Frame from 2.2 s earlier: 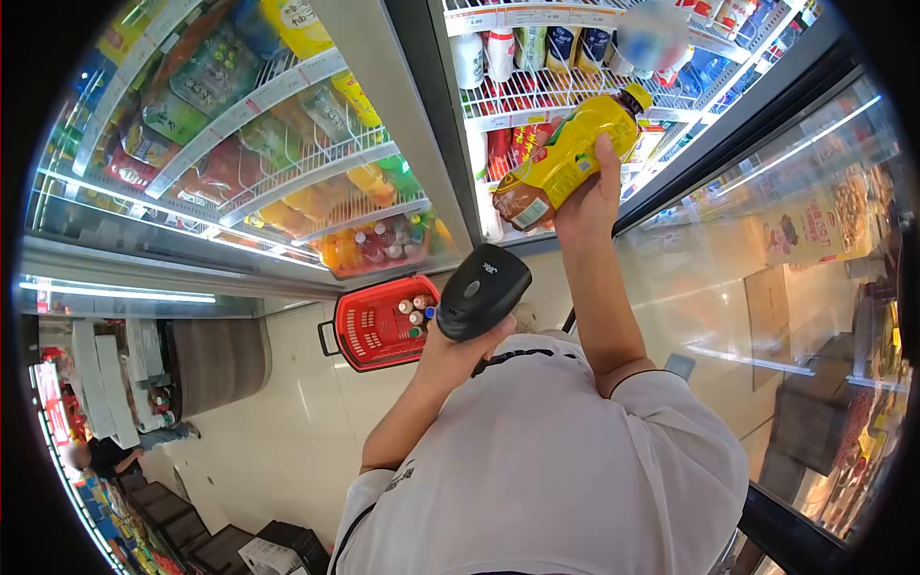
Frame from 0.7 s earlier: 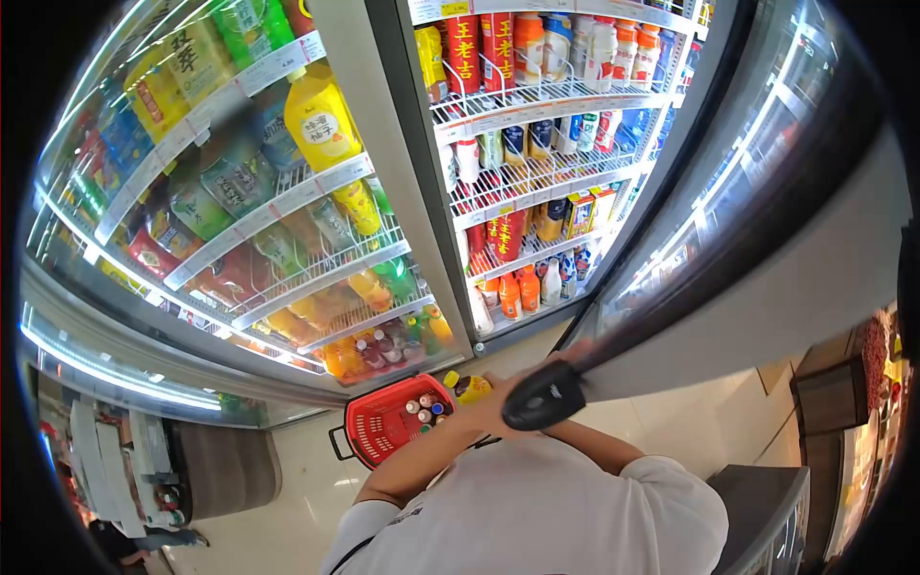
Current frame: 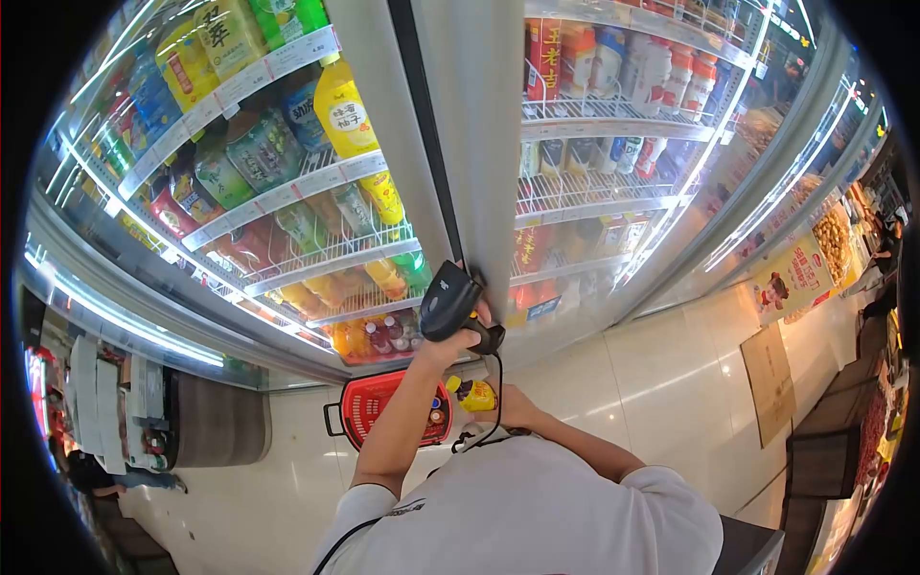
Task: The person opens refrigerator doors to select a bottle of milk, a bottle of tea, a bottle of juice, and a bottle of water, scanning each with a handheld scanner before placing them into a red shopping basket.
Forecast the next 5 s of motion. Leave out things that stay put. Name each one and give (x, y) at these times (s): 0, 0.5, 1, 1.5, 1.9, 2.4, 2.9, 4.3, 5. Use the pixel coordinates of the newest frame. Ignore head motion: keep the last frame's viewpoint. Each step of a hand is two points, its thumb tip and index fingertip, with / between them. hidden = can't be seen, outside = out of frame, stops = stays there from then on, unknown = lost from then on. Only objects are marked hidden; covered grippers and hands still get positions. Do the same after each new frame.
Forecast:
black handheld barcode scanner: (450, 302) (487, 315) (459, 348) (370, 438) (314, 435) (320, 433) (389, 482) (379, 474) (371, 467)
yellow-labelled iced tea bottle: (474, 394) (490, 390) (516, 415) (431, 401) (330, 448) (340, 440) (382, 421) (392, 398) (397, 398)
glass refrigerator door with grey frame: (618, 180) (594, 153) (676, 231) stops
left hand: (476, 339)/(464, 269) (518, 333)/(478, 269) (483, 370)/(460, 324) (386, 440)/(383, 438) (319, 434)/(327, 438) (325, 432)/(331, 437) (392, 490)/(385, 488) (381, 482)/(373, 476) (376, 476)/(369, 473)
right hand: (472, 418)/(481, 389) (486, 407)/(487, 376) (479, 411)/(475, 382) (416, 424)/(415, 392) (298, 459)/(290, 431) (314, 437)/(316, 435) (376, 432)/(378, 424) (387, 410)/(388, 399) (438, 468)/(437, 447)

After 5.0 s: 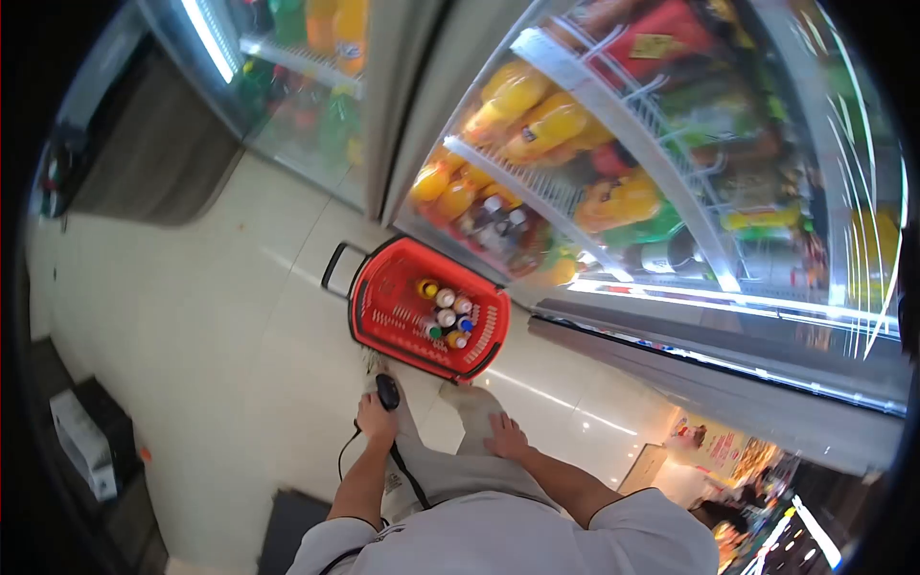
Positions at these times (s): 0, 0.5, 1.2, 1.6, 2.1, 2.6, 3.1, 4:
black handheld barcode scanner: (387, 391) (415, 416) (487, 414) (489, 413) (477, 432) (486, 419) (530, 400) (540, 407)
glass refrigerator door with grey frame: (733, 395) (733, 395) (733, 395) (807, 391) (765, 467) (762, 497) stops
left hand: (389, 410)/(379, 398) (423, 436)/(406, 423) (487, 424)/(478, 415) (487, 430)/(475, 419) (475, 447)/(466, 433) (482, 441)/(471, 423) (527, 423)/(512, 407) (545, 425)/(531, 417)
right hand: (485, 443)/(492, 415) (560, 442)/(556, 437) (777, 430)/(780, 425) (769, 445)/(772, 442) (726, 517)/(721, 506) (598, 486)/(593, 489) (667, 423)/(662, 423) (849, 389)/(847, 387)

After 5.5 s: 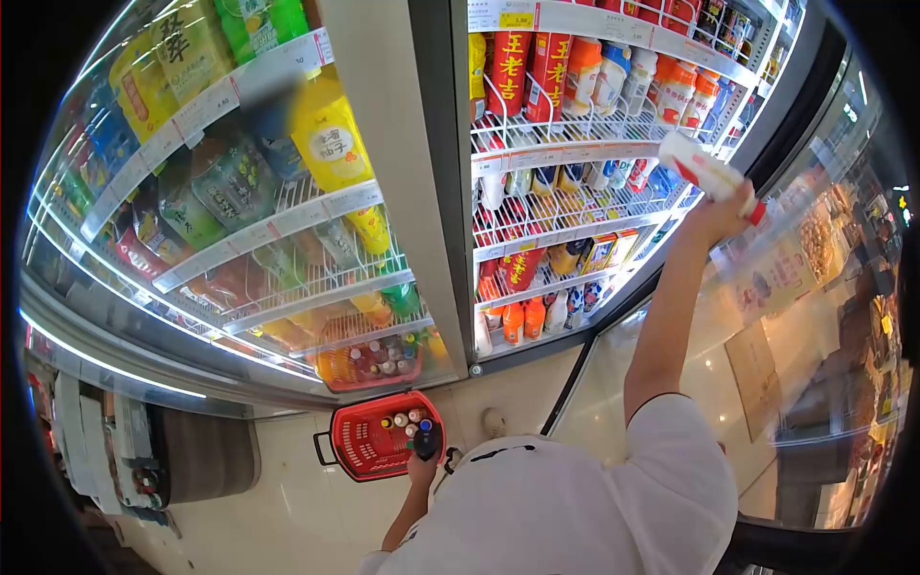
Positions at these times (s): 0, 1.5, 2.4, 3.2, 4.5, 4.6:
black handheld barcode scanner: (425, 443) (429, 481) (506, 446) (478, 366) (402, 463) (392, 465)
white milk bottle with red cap: (709, 175) (485, 376) (442, 426) hidden (423, 460) (416, 461)
glass refrigerator door with grey frame: (783, 295) (783, 295) (723, 227) (620, 175) (617, 234) (617, 234)
left hand: (437, 452)/(428, 449) (441, 514)/(425, 474) (517, 474)/(513, 390) (505, 401)/(477, 331) (418, 466)/(418, 460) (409, 470)/(410, 466)
right hand: (745, 182)/(740, 181) (502, 374)/(476, 336) (434, 443)/(438, 419) (466, 426)/(464, 393) (411, 488)/(395, 461) (407, 489)/(392, 459)

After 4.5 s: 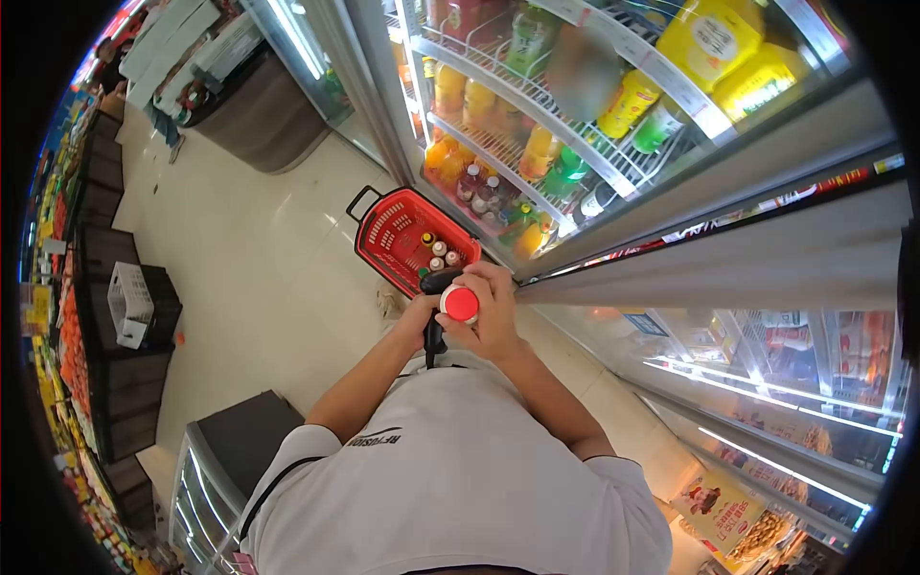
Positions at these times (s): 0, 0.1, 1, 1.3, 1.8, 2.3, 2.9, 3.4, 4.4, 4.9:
black handheld barcode scanner: (437, 283) (424, 275) (325, 237) (349, 256) (354, 292) (354, 305) (361, 301) (374, 283) (397, 265) (396, 244)
white milk bottle with red cap: (460, 303) (450, 296) (350, 252) (361, 253) (392, 245) (415, 254) (425, 256) (425, 256) (425, 256) hidden
glass refrigerator door with grey frame: (747, 323) (747, 323) (747, 323) (747, 323) (747, 323) (747, 323) (747, 323) (747, 323) (747, 323) (737, 498)
left hand: (446, 300)/(451, 297) (431, 295)/(435, 292) (333, 250)/(333, 252) (349, 269)/(351, 270) (350, 304)/(346, 295) (350, 314)/(348, 302) (356, 312)/(354, 299) (376, 296)/(367, 288) (398, 279)/(390, 274) (387, 262)/(387, 254)
right hand: (440, 316)/(461, 280) (432, 312)/(454, 275) (349, 235)/(347, 243) (360, 248)/(364, 251) (381, 255)/(390, 249) (404, 260)/(413, 254) (410, 258)/(418, 257) (464, 321)/(475, 321) (620, 305)/(632, 304) (570, 462)/(578, 443)

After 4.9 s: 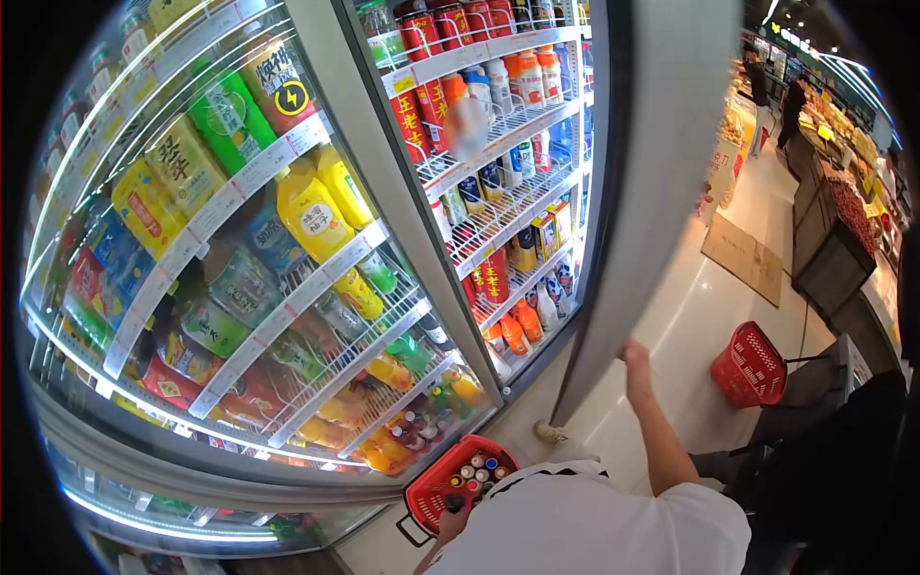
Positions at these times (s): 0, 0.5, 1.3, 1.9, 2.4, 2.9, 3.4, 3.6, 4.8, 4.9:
black handheld barcode scanner: (453, 502) (463, 471) (486, 465) (488, 475) (490, 468) (495, 470) (498, 474) (491, 471) (543, 361) (544, 361)
orange and white drink bottle with orange cap: (549, 75) (549, 75) (549, 75) (549, 78) (553, 74) (566, 80) (590, 118) (597, 182) (555, 444) (558, 441)
glass refrigerator door with grey frame: (654, 187) (696, 146) (696, 146) (696, 146) (696, 146) (696, 146) (696, 146) (696, 146) (661, 178) (601, 183)
left hand: (467, 511)/(460, 511) (476, 478)/(467, 486) (502, 465)/(495, 470) (502, 469)/(500, 477) (506, 467)/(502, 474) (510, 476)/(504, 480) (512, 474)/(509, 479) (506, 471)/(499, 476) (562, 369)/(558, 365) (566, 370)/(562, 368)
right hand: (624, 351)/(613, 346) (629, 437)/(629, 442) (550, 71)/(557, 68) (535, 47)/(549, 37) (548, 52)/(561, 44) (569, 76)/(585, 75) (597, 83)/(601, 84) (627, 124)/(616, 128) (555, 447)/(549, 431) (563, 447)/(555, 431)

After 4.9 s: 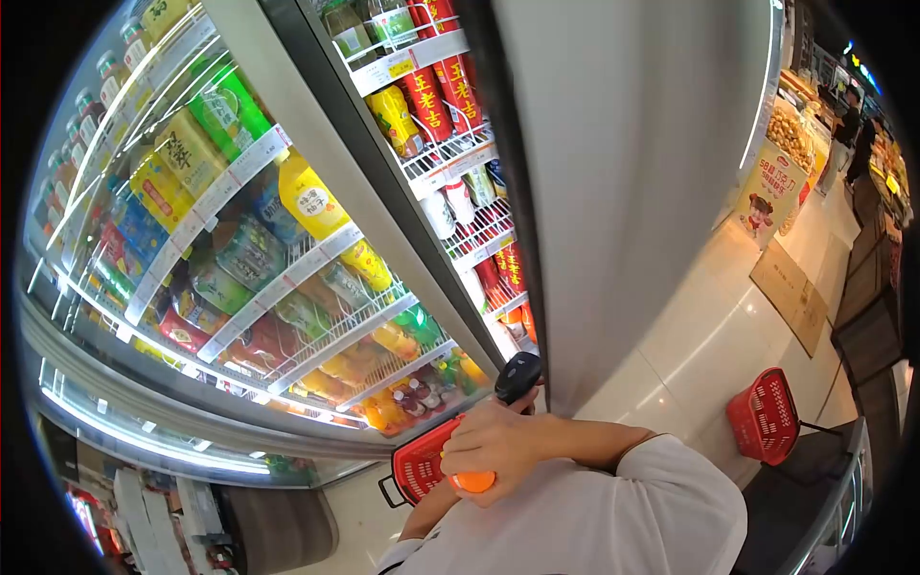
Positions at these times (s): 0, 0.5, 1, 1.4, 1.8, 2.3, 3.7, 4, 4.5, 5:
black handheld barcode scanner: (517, 378) (467, 345) (450, 404) (416, 437) (370, 485) (374, 534) (364, 497) (362, 494) (378, 499) (411, 514)
orange and white drink bottle with orange cap: (471, 477) (488, 465) (483, 434) (435, 440) (385, 469) (374, 443) (370, 502) (381, 493) (393, 490) (427, 483)
glass refrigerator door with grey frame: (625, 194) (541, 182) (539, 204) stops
left hand: (536, 394)/(536, 389) (488, 351)/(485, 344) (465, 412)/(468, 404) (433, 443)/(436, 435) (385, 482)/(385, 475) (388, 543)/(375, 531) (371, 494)/(380, 482) (370, 488)/(378, 475) (385, 492)/(393, 479) (423, 512)/(426, 513)
right hand: (463, 488)/(457, 472) (480, 476)/(477, 457) (475, 443)/(476, 425) (428, 450)/(429, 430) (380, 490)/(382, 449) (377, 427)/(358, 416) (364, 521)/(338, 495) (387, 512)/(360, 482) (398, 501)/(390, 487) (425, 481)/(432, 482)

